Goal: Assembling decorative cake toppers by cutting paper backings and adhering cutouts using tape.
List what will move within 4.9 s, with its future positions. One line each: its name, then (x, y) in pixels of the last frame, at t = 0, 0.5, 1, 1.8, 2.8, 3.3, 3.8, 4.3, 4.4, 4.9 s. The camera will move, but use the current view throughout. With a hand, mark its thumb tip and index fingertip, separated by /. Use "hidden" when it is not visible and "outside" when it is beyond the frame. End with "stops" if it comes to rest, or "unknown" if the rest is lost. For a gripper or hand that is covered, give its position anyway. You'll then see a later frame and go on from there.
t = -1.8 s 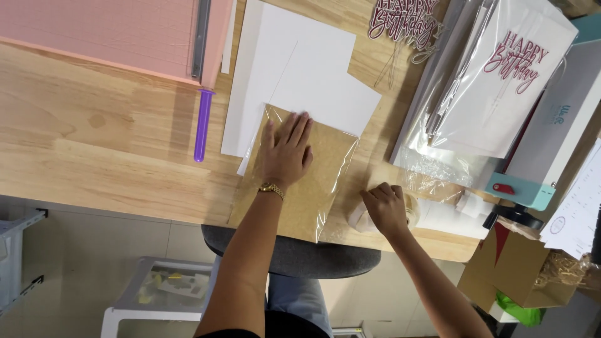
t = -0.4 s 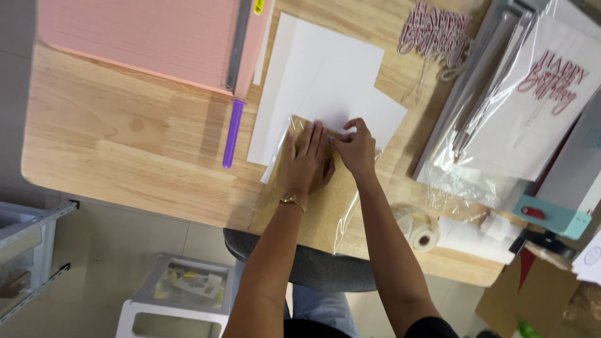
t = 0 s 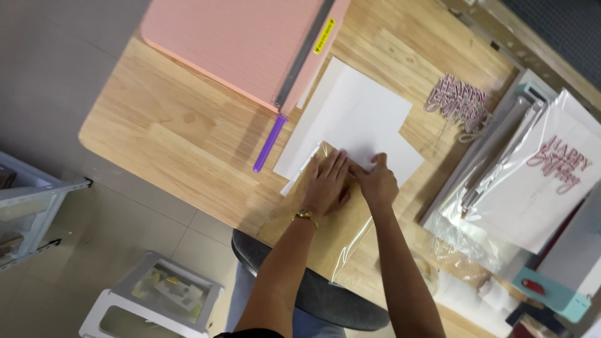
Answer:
gold birthday topper packaged in a clear sleeve: (317, 214) (320, 214) (323, 218) (338, 216) (403, 243) (431, 238) (440, 219) (512, 200) (539, 184) (540, 185)
white backing sheet: (355, 146) (355, 146) (355, 146) (355, 146) (355, 146) (355, 146) (355, 146) (355, 146) (355, 146) (349, 174)
left hand: (349, 188)/(349, 157) (350, 188)/(353, 162) (349, 184)/(350, 152) (344, 183)/(340, 146) (303, 202)/(322, 191) (324, 207)/(336, 192) (376, 203)/(377, 196) (501, 192)/(483, 171) (526, 196)/(507, 165) (331, 190)/(305, 160)
right hand: (347, 167)/(370, 164) (357, 169)/(380, 163) (357, 168)/(377, 159) (363, 220)/(373, 229) (460, 337)/(464, 314) (466, 337)/(469, 315) (447, 293)/(455, 275) (516, 264)/(526, 253) (540, 248)/(556, 238) (499, 260)/(526, 258)

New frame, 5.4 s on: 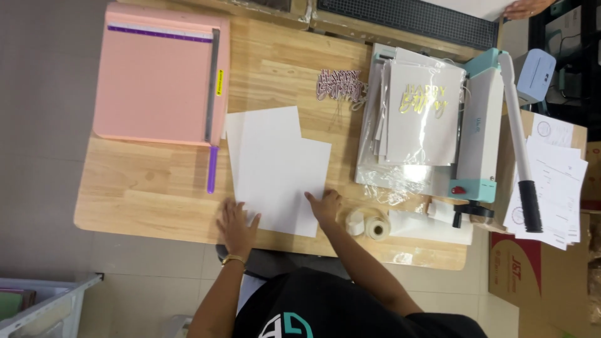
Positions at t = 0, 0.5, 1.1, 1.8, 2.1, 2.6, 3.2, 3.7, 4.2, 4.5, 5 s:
white backing sheet: (286, 186) (292, 188) (290, 177) (306, 189) (298, 179) (187, 105) (168, 92) (170, 94) (179, 88) (179, 88) (175, 86)
white backing sheet: (268, 131) (259, 160) (264, 159) (270, 159) stops
paper cutter blade arm with purple handle: (218, 105) (218, 105) (218, 105) (218, 105) (218, 105) (218, 105) (217, 98) (171, 54) (169, 59) (171, 57) (174, 57)
left hand: (261, 214)/(240, 199) (250, 188)/(250, 191) (254, 170)/(247, 170) (260, 185)/(250, 173) (269, 192)/(260, 173) (131, 125)/(125, 114) (117, 100)/(89, 85) (113, 97)/(95, 76) (117, 81)/(108, 62) (110, 80)/(114, 52) (98, 88)/(100, 39)
right hand: (304, 191)/(325, 189) (309, 197)/(325, 200) (300, 185)/(316, 177) (327, 199)/(332, 194) (325, 194)/(328, 186) (172, 147)/(198, 132) (197, 164)/(213, 146) (143, 109)/(166, 93) (138, 112)/(169, 99) (144, 114)/(175, 101) (155, 118)/(181, 102)

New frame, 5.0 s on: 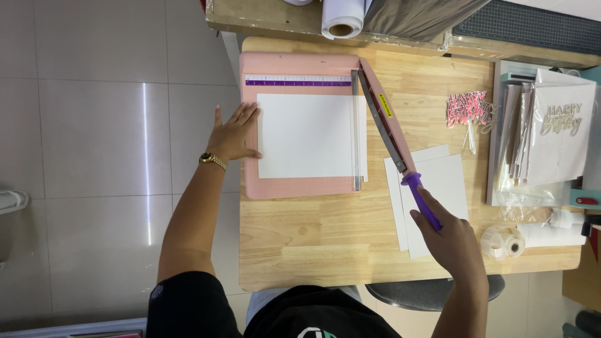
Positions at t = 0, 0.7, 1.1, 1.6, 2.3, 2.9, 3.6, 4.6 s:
white backing sheet: (311, 136) (311, 134) (310, 132) (311, 132) (310, 132) (308, 135) (228, 150) (416, 204)
paper cutter blade arm with purple handle: (398, 141) (395, 141) (391, 140) (389, 139) (378, 140) (365, 148) (359, 151) (359, 151)
left hand: (262, 159)/(258, 108) (263, 158)/(256, 108) (262, 159)/(256, 109) (262, 158)/(256, 109) (263, 155)/(258, 109) (263, 154)/(252, 111) (204, 200)/(193, 185) (427, 242)/(419, 246)
right hand: (415, 215)/(420, 189) (414, 214)/(419, 189) (413, 213)/(419, 187) (411, 215)/(417, 188) (379, 223)/(387, 209) (358, 217)/(365, 208) (405, 237)/(408, 228) (462, 137)/(460, 140)

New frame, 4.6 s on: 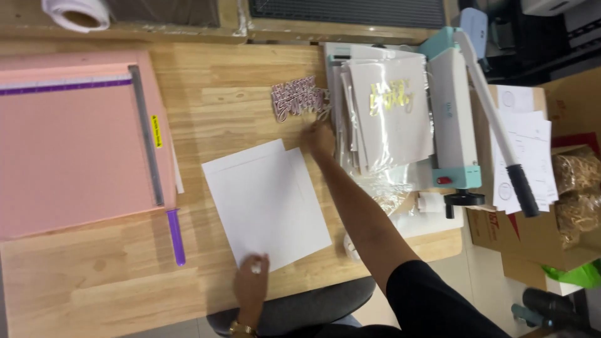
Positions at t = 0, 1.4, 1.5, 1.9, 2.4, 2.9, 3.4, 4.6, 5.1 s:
white backing sheet: (270, 211) (285, 210) stops
red Happy Birthday cake topper: (296, 99) (296, 99) (296, 99) (296, 99) (263, 199) (268, 204) stops
left hand: (267, 256)/(263, 261) (244, 240)/(233, 215) (243, 241)/(233, 215) (243, 239)/(234, 215) (241, 240)/(235, 216) (246, 248)/(240, 220) (248, 248)/(241, 220) (279, 242)/(272, 208) (274, 242)/(263, 206)
right hand: (306, 130)/(308, 134) (293, 179)/(304, 175) (301, 147)/(313, 139) (293, 118)/(301, 108) (283, 222)/(282, 216) (276, 225)/(279, 229) (272, 226)/(277, 231) (299, 249)/(292, 249) (287, 249)/(284, 239)

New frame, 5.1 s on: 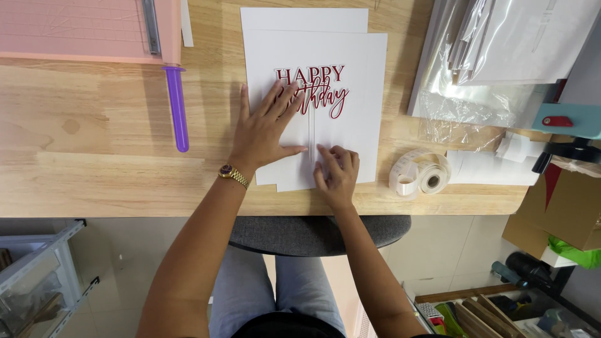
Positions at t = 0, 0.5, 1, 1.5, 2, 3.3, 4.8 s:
red Happy Birthday cake topper: (312, 91) (312, 90) (311, 90) (311, 92) (312, 94) (473, 265) hidden
left hand: (307, 148)/(303, 94) (301, 143)/(310, 103) (299, 142)/(307, 101) (297, 132)/(297, 90) (297, 134)/(295, 89) outside unknown
right hand: (320, 162)/(319, 148) (312, 159)/(309, 149) (314, 161)/(313, 150) (316, 163)/(313, 154) (317, 161)/(318, 152) (336, 295)/(341, 273) unknown

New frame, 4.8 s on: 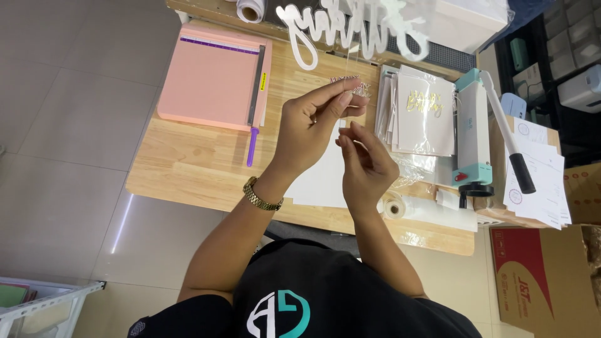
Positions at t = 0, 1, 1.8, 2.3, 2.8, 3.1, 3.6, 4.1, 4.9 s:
red Happy Birthday cake topper: (355, 28) (325, 42) (381, 65) (372, 60) (366, 56) (347, 63) (363, 61) (341, 100) (318, 146)
left hand: (348, 97)/(360, 81) (307, 54)/(305, 54) (351, 84)/(352, 110) (345, 74)/(345, 67) (319, 128)/(333, 82) (329, 98)/(337, 88) (318, 118)/(321, 98) (279, 137)/(280, 125) (301, 158)/(302, 140)
right hand: (343, 136)/(353, 123) (337, 155)/(340, 142) (370, 150)/(372, 130) (365, 149)/(345, 141) (354, 133)/(359, 122) (338, 141)/(334, 133) (339, 132)/(338, 124) (331, 151)/(330, 148) (316, 174)/(316, 175)

